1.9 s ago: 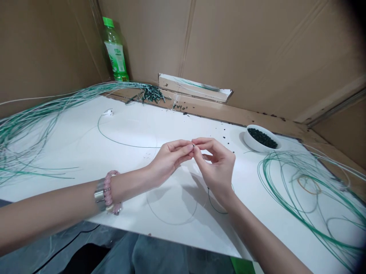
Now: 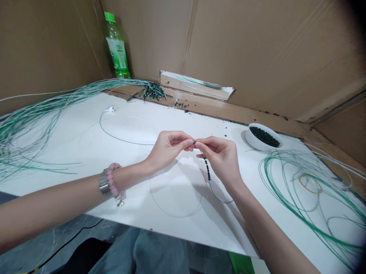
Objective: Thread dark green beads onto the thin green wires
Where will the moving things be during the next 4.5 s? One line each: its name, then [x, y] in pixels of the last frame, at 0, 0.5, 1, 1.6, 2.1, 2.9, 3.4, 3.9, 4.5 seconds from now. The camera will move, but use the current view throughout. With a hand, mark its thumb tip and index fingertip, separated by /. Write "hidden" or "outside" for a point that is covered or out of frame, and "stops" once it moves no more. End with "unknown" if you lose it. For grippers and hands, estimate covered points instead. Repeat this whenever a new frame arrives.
thin green wire with threaded beads: [208, 170] [206, 176] [206, 170] [206, 174] [207, 175] [219, 169] [221, 167] [227, 173] [213, 156]
dark green bead: [194, 143] [198, 150] [201, 157] hidden hidden hidden hidden hidden hidden
left hand: [195, 142]/[195, 145] [192, 144]/[193, 148] [191, 141]/[189, 144] [196, 142]/[192, 145] [196, 144]/[190, 148] [207, 129]/[202, 132] [228, 137]/[226, 136] unknown
right hand: [196, 143]/[193, 145] [192, 145]/[192, 149] [198, 148]/[196, 147] [198, 141]/[195, 146] [197, 143]/[195, 148] [207, 135]/[206, 137] [208, 131]/[207, 134] [219, 130]/[216, 133] [198, 144]/[197, 146]

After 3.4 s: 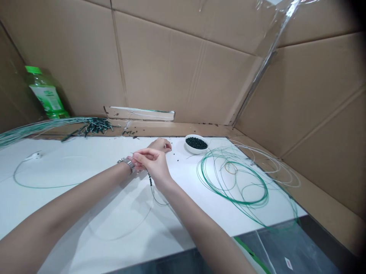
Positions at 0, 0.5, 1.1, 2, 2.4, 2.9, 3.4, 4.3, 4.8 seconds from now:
thin green wire with threaded beads: [150, 180] [155, 184] [141, 173] [137, 177] [137, 195] [136, 195] [139, 194] [146, 188] [151, 173]
right hand: [131, 154]/[134, 156] [141, 150]/[142, 153] [127, 167]/[127, 169] [126, 170]/[123, 171] [124, 168]/[124, 171] [126, 171]/[126, 173] [129, 171]/[123, 174] [133, 173]/[133, 173] [146, 152]/[145, 153]

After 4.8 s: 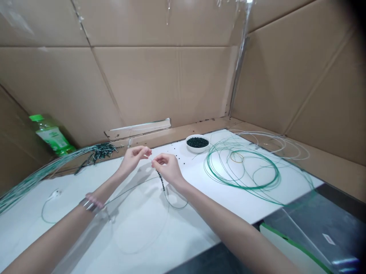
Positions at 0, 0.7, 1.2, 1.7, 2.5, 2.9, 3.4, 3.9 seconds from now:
thin green wire with threaded beads: [162, 182] [165, 188] [167, 193] [150, 187] [148, 190] [156, 209] stops
left hand: [152, 150]/[152, 154] [178, 147]/[176, 147] [149, 163]/[148, 166] [134, 181]/[134, 183] [136, 185]/[135, 185] [135, 184]/[134, 184] [138, 185]/[138, 183] [137, 184]/[138, 184]
right hand: [153, 163]/[152, 165] [149, 163]/[148, 165] [150, 167]/[150, 170] [139, 185]/[139, 187] [138, 187]/[136, 190] [138, 184]/[137, 188] stops

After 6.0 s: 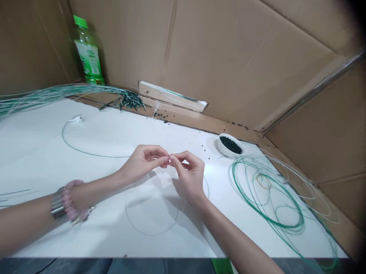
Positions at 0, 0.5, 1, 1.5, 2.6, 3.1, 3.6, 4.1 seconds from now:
thin green wire with threaded beads: [188, 199] [170, 187] [171, 188] [174, 189] [176, 179] [181, 173] [182, 178] [185, 187]

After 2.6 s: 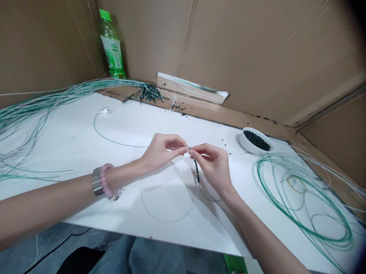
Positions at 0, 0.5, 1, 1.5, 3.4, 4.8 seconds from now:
thin green wire with threaded beads: [197, 172] [202, 166] [203, 171] [206, 181] [221, 157] [209, 161]
left hand: [188, 149]/[187, 150] [189, 147]/[187, 152] [188, 144]/[186, 148] [187, 151]/[186, 154] [222, 133]/[219, 135] [194, 147]/[194, 150]
right hand: [190, 151]/[189, 153] [194, 151]/[193, 153] [191, 150]/[191, 154] [190, 152]/[187, 155] [209, 141]/[204, 144] [197, 151]/[195, 151]

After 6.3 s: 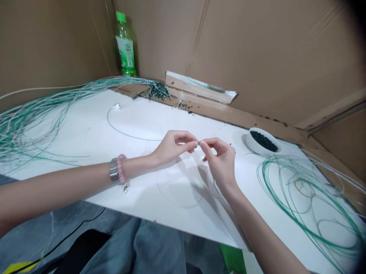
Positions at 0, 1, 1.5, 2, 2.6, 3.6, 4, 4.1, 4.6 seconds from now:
thin green wire with threaded beads: [214, 181] [210, 177] [216, 184] [210, 177] [209, 159] [208, 159] [212, 176] [210, 155] [208, 156]

